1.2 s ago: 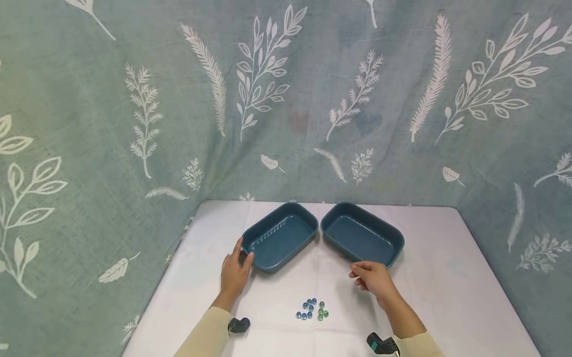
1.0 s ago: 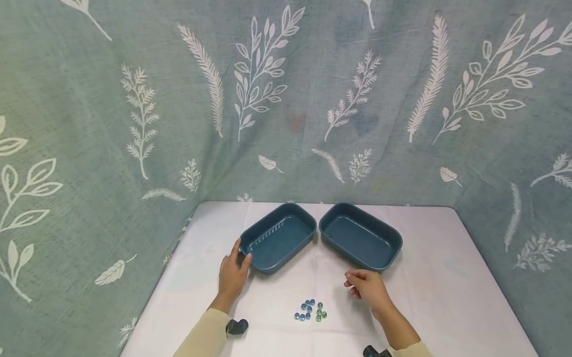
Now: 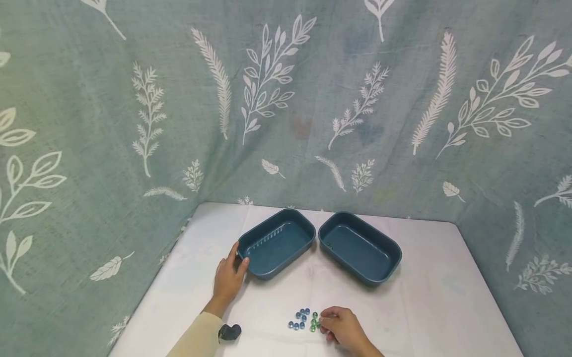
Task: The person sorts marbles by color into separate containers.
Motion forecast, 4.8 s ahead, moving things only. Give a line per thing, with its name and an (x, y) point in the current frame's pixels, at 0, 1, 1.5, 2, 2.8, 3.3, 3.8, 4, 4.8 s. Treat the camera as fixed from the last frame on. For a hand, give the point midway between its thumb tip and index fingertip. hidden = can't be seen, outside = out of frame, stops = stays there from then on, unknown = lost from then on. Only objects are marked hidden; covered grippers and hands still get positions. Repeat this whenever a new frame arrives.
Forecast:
green glass marble: (319, 324) (319, 331) (320, 331) (323, 324) (336, 298) (347, 280) hidden hidden hidden
right hand: (309, 317) (306, 324) (309, 321) (312, 316) (324, 289) (336, 272) (347, 258) (348, 255) (343, 241)

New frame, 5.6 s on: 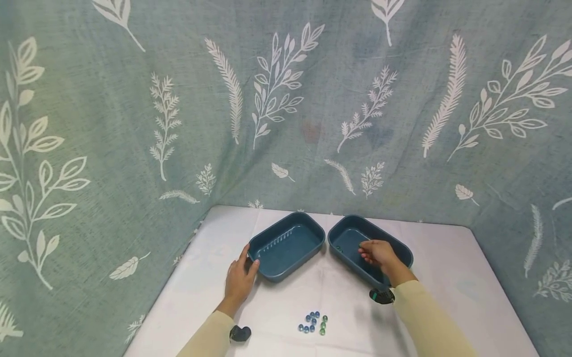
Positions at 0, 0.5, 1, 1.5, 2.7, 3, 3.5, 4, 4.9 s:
right hand: (350, 245) (353, 246) (354, 249) (354, 250) (361, 247) (360, 251) (353, 273) (342, 290) (323, 311)

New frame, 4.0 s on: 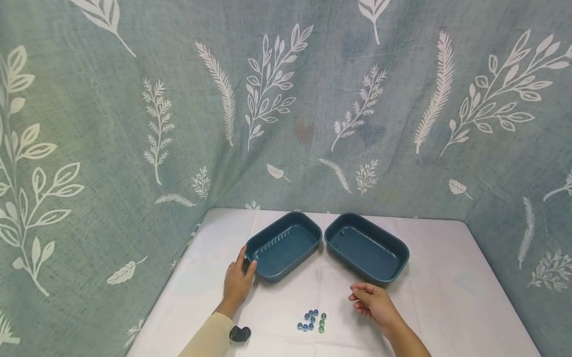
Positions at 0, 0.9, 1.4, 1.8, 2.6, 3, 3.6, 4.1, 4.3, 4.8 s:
right hand: (340, 288) (322, 309) (316, 310) (315, 312) (311, 314) (313, 314) (322, 307) (330, 299) (332, 294) (340, 278)

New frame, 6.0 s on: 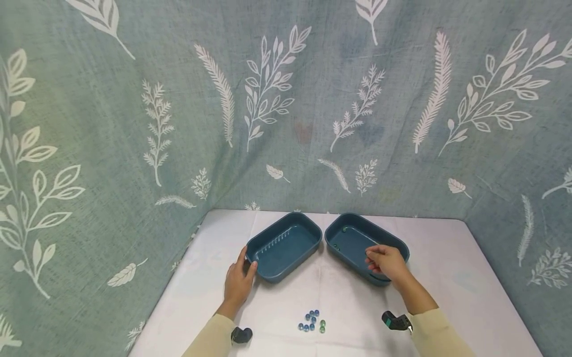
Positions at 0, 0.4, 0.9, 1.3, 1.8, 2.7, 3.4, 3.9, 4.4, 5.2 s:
green glass marble: hidden hidden hidden hidden hidden hidden hidden (357, 249) (344, 244) (344, 244)
right hand: (356, 251) (357, 246) (357, 242) (353, 236) (351, 239) (348, 247) (346, 249) (347, 248) (353, 245) (358, 246)

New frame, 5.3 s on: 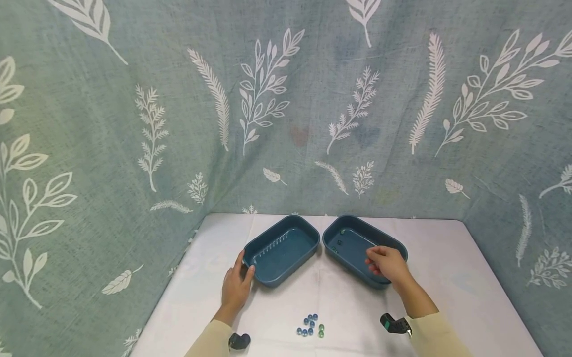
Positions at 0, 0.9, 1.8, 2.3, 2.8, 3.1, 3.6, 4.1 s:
right hand: (357, 251) (341, 287) (328, 305) (323, 313) (316, 321) (312, 324) (308, 326) (308, 326)

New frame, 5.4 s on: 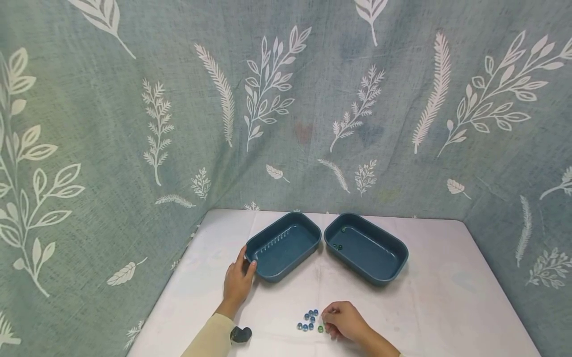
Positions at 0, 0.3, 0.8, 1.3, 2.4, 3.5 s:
right hand: (311, 316) (313, 314) (318, 308) (325, 297) (339, 274) (348, 247)

